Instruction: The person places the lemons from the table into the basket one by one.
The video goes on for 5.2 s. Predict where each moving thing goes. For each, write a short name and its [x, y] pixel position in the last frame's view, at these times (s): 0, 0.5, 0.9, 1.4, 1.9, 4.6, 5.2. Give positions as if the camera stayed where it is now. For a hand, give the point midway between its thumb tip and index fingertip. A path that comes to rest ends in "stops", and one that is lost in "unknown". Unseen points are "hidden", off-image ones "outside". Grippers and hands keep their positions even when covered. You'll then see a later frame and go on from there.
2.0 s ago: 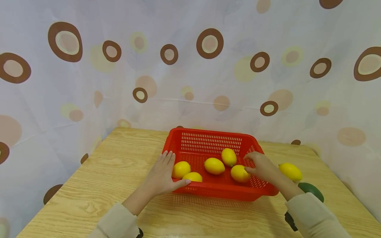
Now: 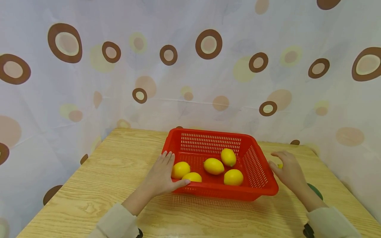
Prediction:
dark green lemon: [314, 192] [314, 192] [314, 192] [314, 192] [314, 192] [309, 191] [304, 185]
right hand: [271, 157] [277, 160] [280, 163] [286, 168] [294, 174] [307, 181] [303, 176]

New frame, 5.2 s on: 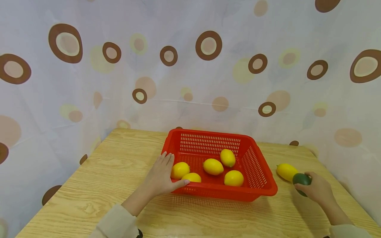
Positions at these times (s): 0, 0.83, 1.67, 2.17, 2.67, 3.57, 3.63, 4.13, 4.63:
dark green lemon: [302, 184] [296, 178] [293, 173] [290, 168] [285, 163] [274, 158] [273, 158] [265, 158] [258, 158]
right hand: [301, 176] [294, 172] [291, 167] [288, 165] [283, 160] [273, 156] [272, 156] [263, 156] [257, 157]

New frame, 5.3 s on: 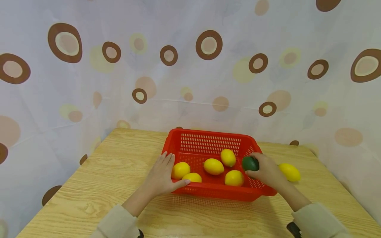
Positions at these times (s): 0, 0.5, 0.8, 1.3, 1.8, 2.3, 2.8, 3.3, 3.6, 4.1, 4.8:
dark green lemon: [251, 165] [249, 172] [230, 181] stops
right hand: [249, 163] [248, 164] [250, 162] [254, 157] [260, 155] [268, 154] [275, 154] [280, 157] [282, 161] [283, 163] [286, 165]

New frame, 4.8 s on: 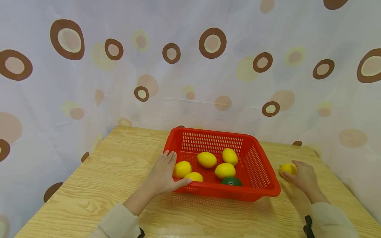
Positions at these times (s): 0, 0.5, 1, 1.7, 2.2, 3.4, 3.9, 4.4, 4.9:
yellow lemon: [289, 171] [288, 171] [287, 171] [288, 171] [288, 172] [287, 162] [285, 160] [285, 157] [283, 154]
right hand: [288, 166] [288, 168] [288, 168] [290, 169] [290, 169] [287, 160] [286, 157] [284, 155] [283, 152]

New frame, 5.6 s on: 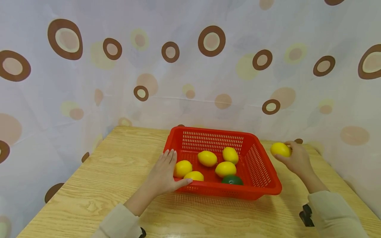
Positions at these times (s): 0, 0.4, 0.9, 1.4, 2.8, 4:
yellow lemon: [281, 150] [278, 149] [274, 148] [267, 148] [249, 159] [245, 178]
right hand: [280, 148] [277, 147] [274, 147] [267, 147] [249, 158] unknown

